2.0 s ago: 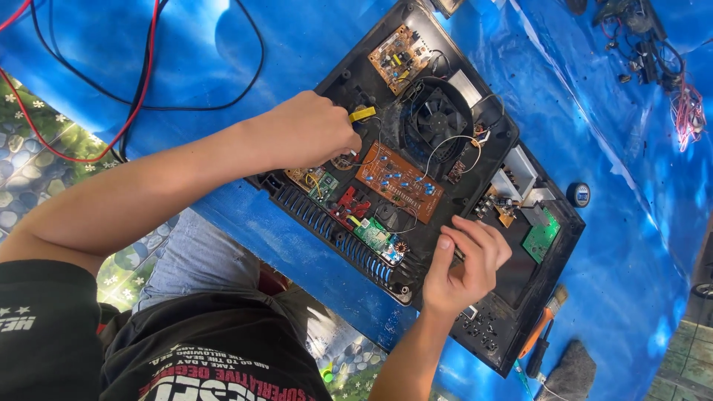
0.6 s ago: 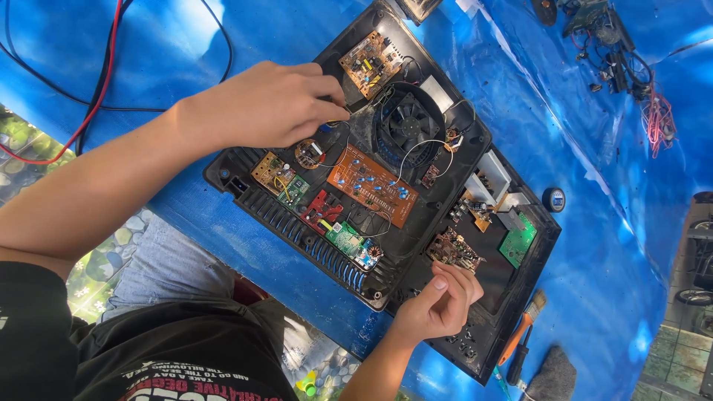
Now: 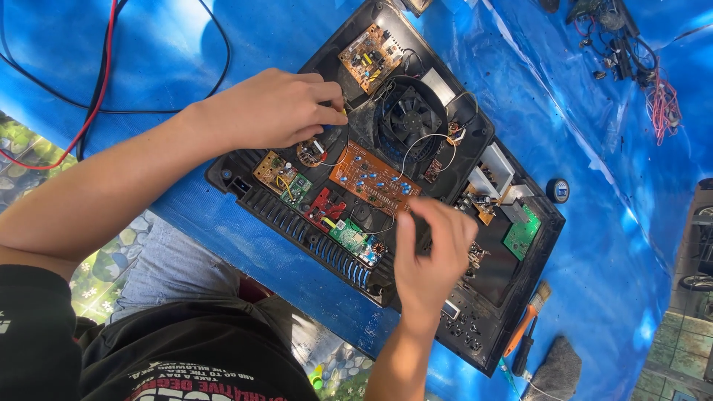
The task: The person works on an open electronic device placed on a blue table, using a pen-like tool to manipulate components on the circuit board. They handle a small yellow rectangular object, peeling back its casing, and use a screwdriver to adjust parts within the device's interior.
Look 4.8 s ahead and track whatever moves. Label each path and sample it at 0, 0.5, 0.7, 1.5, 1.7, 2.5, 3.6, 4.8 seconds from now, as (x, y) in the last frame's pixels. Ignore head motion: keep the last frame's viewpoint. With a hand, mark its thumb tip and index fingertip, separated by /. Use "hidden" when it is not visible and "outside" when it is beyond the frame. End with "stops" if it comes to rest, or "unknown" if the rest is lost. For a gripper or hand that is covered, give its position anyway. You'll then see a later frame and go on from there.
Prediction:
left hand: (315, 132)/(339, 121) (335, 122)/(334, 114) (334, 118)/(333, 117) (335, 113)/(334, 117) (336, 113)/(335, 117) (322, 118)/(330, 118) (310, 117)/(329, 119) (350, 180)/(377, 149)
right hand: (403, 214)/(409, 206) (345, 136)/(357, 122) (347, 134)/(351, 127) (338, 141)/(341, 140) (339, 140)/(339, 141) (395, 159)/(389, 155) (452, 285)/(450, 272) (402, 217)/(412, 197)

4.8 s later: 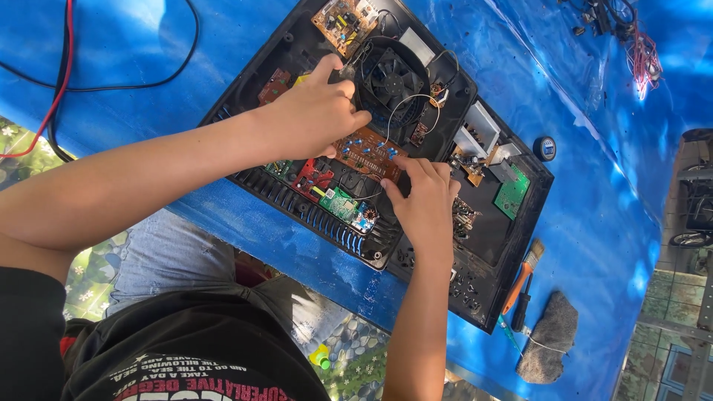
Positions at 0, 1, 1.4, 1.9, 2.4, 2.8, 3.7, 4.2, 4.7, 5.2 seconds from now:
left hand: (330, 152)/(354, 116) (16, 186)/(61, 212) (271, 355)/(269, 351) (234, 345)/(236, 340) (349, 159)/(344, 164) (347, 157)/(343, 164) (340, 154)/(335, 165) (341, 152)/(333, 163) (344, 152)/(339, 162) (359, 176)/(344, 159)
right hand: (385, 184)/(394, 163) (438, 348)/(428, 342) (267, 346)/(273, 349) (262, 341)/(266, 350) (387, 203)/(385, 186) (385, 190)/(382, 188) (401, 199)/(396, 197) (391, 191)/(386, 189) (387, 191)/(381, 187) (415, 191)/(402, 187)

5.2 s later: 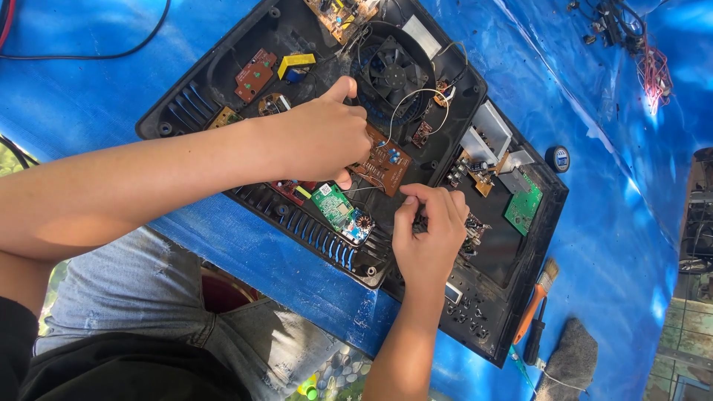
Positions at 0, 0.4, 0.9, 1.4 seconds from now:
left hand: (352, 180)/(335, 160) (336, 188)/(329, 164) (331, 192)/(330, 163) (355, 134)/(358, 138)
right hand: (416, 197)/(400, 192) (407, 200)/(396, 193) (410, 199)/(396, 193) (433, 200)/(419, 191)

